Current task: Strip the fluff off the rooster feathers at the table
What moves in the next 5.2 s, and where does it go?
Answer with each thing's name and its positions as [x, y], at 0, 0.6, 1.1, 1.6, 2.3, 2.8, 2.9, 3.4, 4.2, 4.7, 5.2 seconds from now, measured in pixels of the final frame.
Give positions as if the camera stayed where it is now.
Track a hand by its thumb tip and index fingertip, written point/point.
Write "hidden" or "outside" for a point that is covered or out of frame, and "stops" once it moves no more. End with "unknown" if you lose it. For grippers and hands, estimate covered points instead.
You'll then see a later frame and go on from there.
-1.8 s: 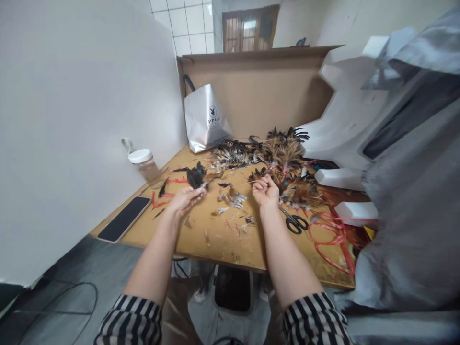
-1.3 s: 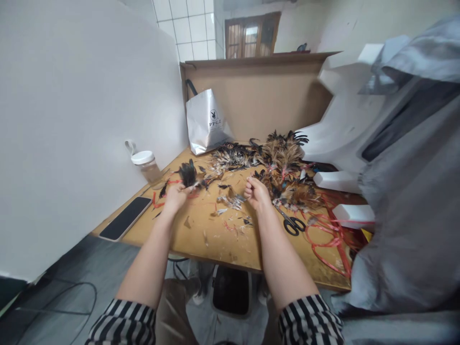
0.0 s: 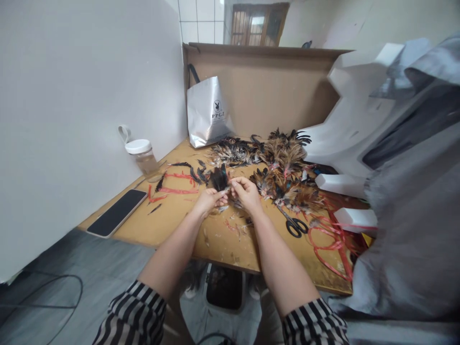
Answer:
black and brown feather bundle: [220, 180] [230, 183] [237, 204] [233, 181] [237, 188] [235, 180] [224, 178] [234, 197] [229, 181] [233, 182] [234, 186]
left hand: [227, 192]/[227, 196] [229, 200]/[227, 206] [239, 214]/[234, 219] [234, 198]/[232, 205] [225, 201]/[226, 208] [232, 196]/[231, 204] [225, 190]/[225, 196] [228, 202]/[226, 208] [227, 196]/[226, 198] [226, 197]/[225, 201] [226, 192]/[229, 193]
right hand: [234, 182]/[232, 184] [222, 194]/[219, 192] [229, 196]/[228, 197] unknown

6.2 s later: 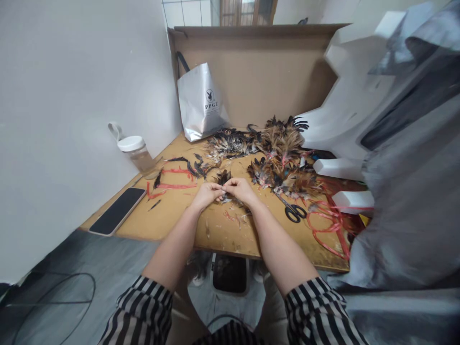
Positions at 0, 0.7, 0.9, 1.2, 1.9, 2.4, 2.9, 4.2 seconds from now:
right hand: [223, 188]/[224, 189] [227, 190]/[225, 190] [228, 188]/[227, 191] [227, 189]/[226, 192] [226, 189]/[223, 190] [227, 194]/[228, 198] [225, 195]/[224, 193] [232, 183]/[231, 186]

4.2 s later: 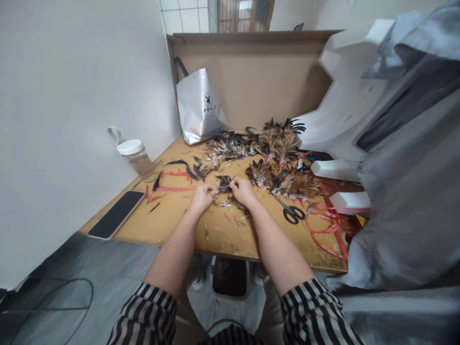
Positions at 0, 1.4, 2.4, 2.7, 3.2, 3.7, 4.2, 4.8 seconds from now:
black and brown feather bundle: [224, 183] [223, 174] stops
right hand: [231, 185]/[230, 188] [224, 180]/[230, 185] [222, 184]/[223, 184] [224, 184]/[227, 186] [222, 185]/[225, 189] [221, 187]/[223, 187] [221, 185]/[224, 187] [224, 181]/[228, 184]

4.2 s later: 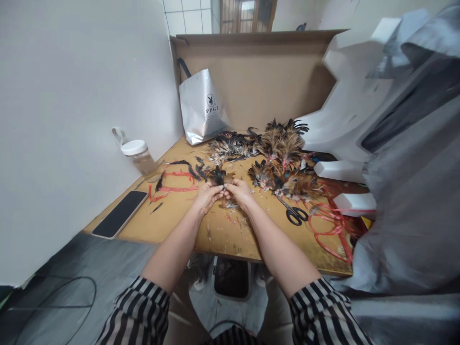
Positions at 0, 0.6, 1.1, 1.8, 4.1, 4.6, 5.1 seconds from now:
black and brown feather bundle: [219, 176] [222, 175] [232, 170] [259, 175] stops
right hand: [224, 185]/[227, 187] [227, 182]/[231, 185] [238, 176]/[241, 181] [271, 181]/[270, 186] unknown

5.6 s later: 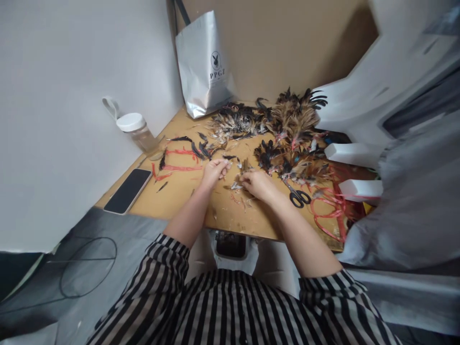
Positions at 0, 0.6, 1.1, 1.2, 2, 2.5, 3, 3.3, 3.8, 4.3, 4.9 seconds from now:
small tuft of brown and grey feathers: [244, 172] [241, 165] [239, 165] [239, 163] [239, 160] [230, 159] [229, 158] [234, 160] [241, 166] [238, 164] [231, 161]
left hand: [228, 161]/[229, 166] [228, 160]/[230, 164] [235, 165]/[236, 167] [235, 166]/[235, 168] [235, 165]/[236, 163] [231, 162]/[233, 165] [230, 161]/[231, 164] [235, 165]/[235, 167] [239, 169]/[238, 170] [236, 165]/[234, 168] [232, 163]/[232, 166]
right hand: [244, 182]/[242, 183] [238, 172]/[238, 173] [245, 166]/[244, 166] [246, 165]/[244, 164] [244, 165]/[244, 167] [239, 175]/[238, 177] [241, 182]/[241, 186] [243, 170]/[243, 173] [242, 171]/[241, 175] [239, 169]/[240, 168] [242, 171]/[243, 175]

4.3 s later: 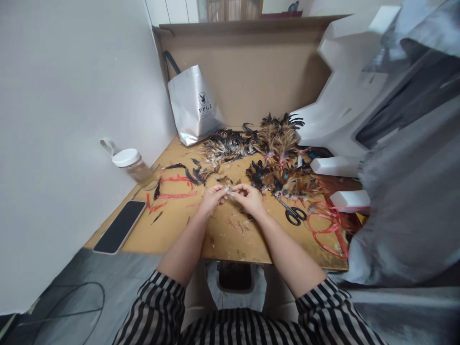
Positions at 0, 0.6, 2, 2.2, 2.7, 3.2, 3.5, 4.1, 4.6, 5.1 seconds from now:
small tuft of brown and grey feathers: [230, 188] [224, 186] [230, 183] [230, 185] [229, 185] [228, 185] [229, 185] [223, 183] stops
right hand: [232, 193]/[233, 192] [235, 196]/[236, 199] [238, 187]/[238, 188] [233, 190]/[233, 190] [231, 191]/[230, 193] [231, 192]/[231, 196] [230, 194]/[231, 197] [236, 196]/[235, 197] [246, 208]/[246, 209] unknown

